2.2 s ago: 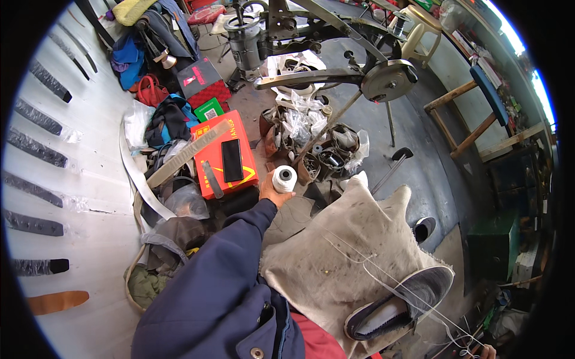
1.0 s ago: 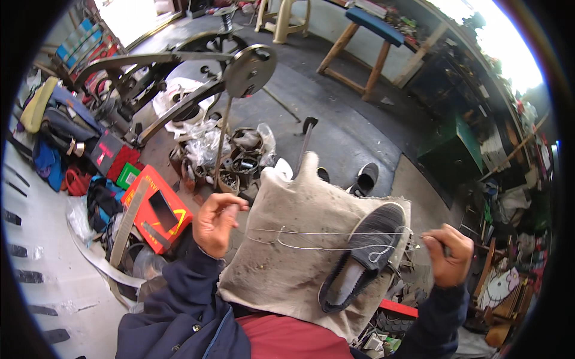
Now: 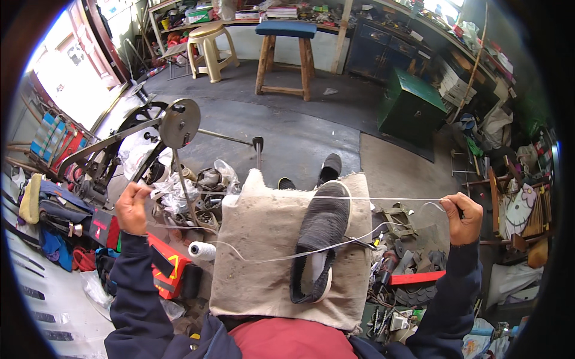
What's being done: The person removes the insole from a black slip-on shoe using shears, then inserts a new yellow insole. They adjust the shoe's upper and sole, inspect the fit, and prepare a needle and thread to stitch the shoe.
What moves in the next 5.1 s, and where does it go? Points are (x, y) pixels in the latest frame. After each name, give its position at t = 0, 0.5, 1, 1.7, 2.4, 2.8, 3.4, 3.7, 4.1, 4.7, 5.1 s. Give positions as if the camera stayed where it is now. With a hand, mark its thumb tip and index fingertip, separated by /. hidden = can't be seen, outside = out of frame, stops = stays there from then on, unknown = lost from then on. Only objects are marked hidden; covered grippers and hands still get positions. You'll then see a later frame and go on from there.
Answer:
length of white thread: (301, 197) (307, 223) (291, 229) (295, 196) (302, 215) (322, 212) (319, 222) (324, 213) (325, 220) (304, 227) (303, 214)
left hand: (145, 187)/(147, 194) (123, 215)/(123, 218) (202, 213)/(202, 215) (162, 186)/(162, 192) (244, 204)/(248, 209) (199, 204)/(198, 194) (260, 213)/(264, 213) (175, 185)/(178, 187) (162, 183)/(165, 184) (210, 200)/(215, 199) (316, 245)/(325, 232)
right hand: (444, 201)/(445, 203) (468, 208)/(469, 210) (383, 221)/(395, 189) (392, 201)/(388, 202) (348, 221)/(348, 219) (394, 215)/(394, 215) (364, 229)/(364, 228) (420, 227)/(418, 228) (429, 237)/(427, 239) (412, 234)/(414, 226) (318, 252)/(311, 230)

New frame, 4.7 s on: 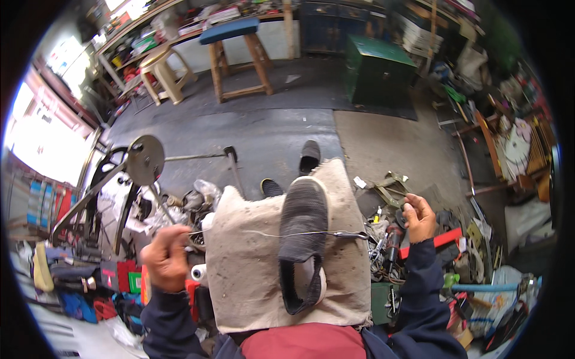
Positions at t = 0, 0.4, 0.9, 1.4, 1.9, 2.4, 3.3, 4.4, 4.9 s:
length of white thread: (279, 235) (266, 228) (262, 242) (207, 277) (227, 234) (233, 262) (94, 268) (243, 246) (230, 258)
left hand: (178, 234)/(182, 231) (286, 257)/(290, 243) (156, 258)/(155, 251) (155, 244)/(153, 234) (190, 267)/(187, 248) (151, 274)/(160, 276) (34, 250)/(44, 231) (220, 249)/(217, 246) (184, 258)/(170, 242)
right hand: (407, 207)/(407, 197) (290, 263)/(280, 241) (479, 175)/(474, 180) (404, 162)/(405, 142) (338, 181)/(338, 204) (332, 225)/(336, 240) (429, 175)/(425, 185) (261, 246)/(267, 252) (268, 244)/(269, 245)

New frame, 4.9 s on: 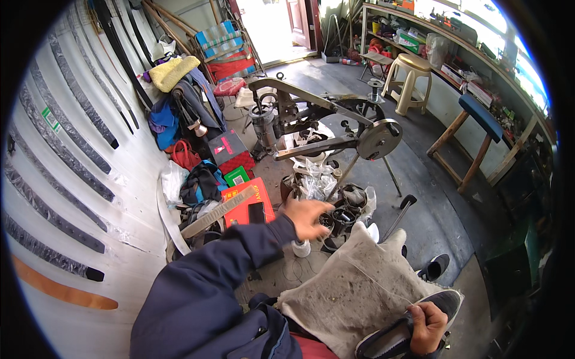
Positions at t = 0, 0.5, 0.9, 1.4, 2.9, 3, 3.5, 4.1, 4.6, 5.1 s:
length of white thread: (377, 285) (409, 275) (393, 288) (405, 296) (385, 276) (382, 283) (409, 321) (413, 299) (392, 292) (415, 337)
left hand: (324, 231)/(329, 208) (358, 222)/(360, 226) (363, 271)/(381, 245) (335, 192)/(331, 197) (300, 154)/(296, 156) (297, 165)/(294, 164) (399, 317)/(406, 312) (340, 179)/(336, 184) (363, 219)/(360, 221) (376, 284)/(386, 283)
right hand: (413, 307)/(409, 308) (440, 320)/(436, 323) (422, 322)/(420, 323) (440, 347)/(438, 348) (437, 345)/(437, 346) (441, 352)/(440, 352) (413, 329)/(415, 329) (446, 358)/(445, 357) outside (399, 309)/(404, 303)

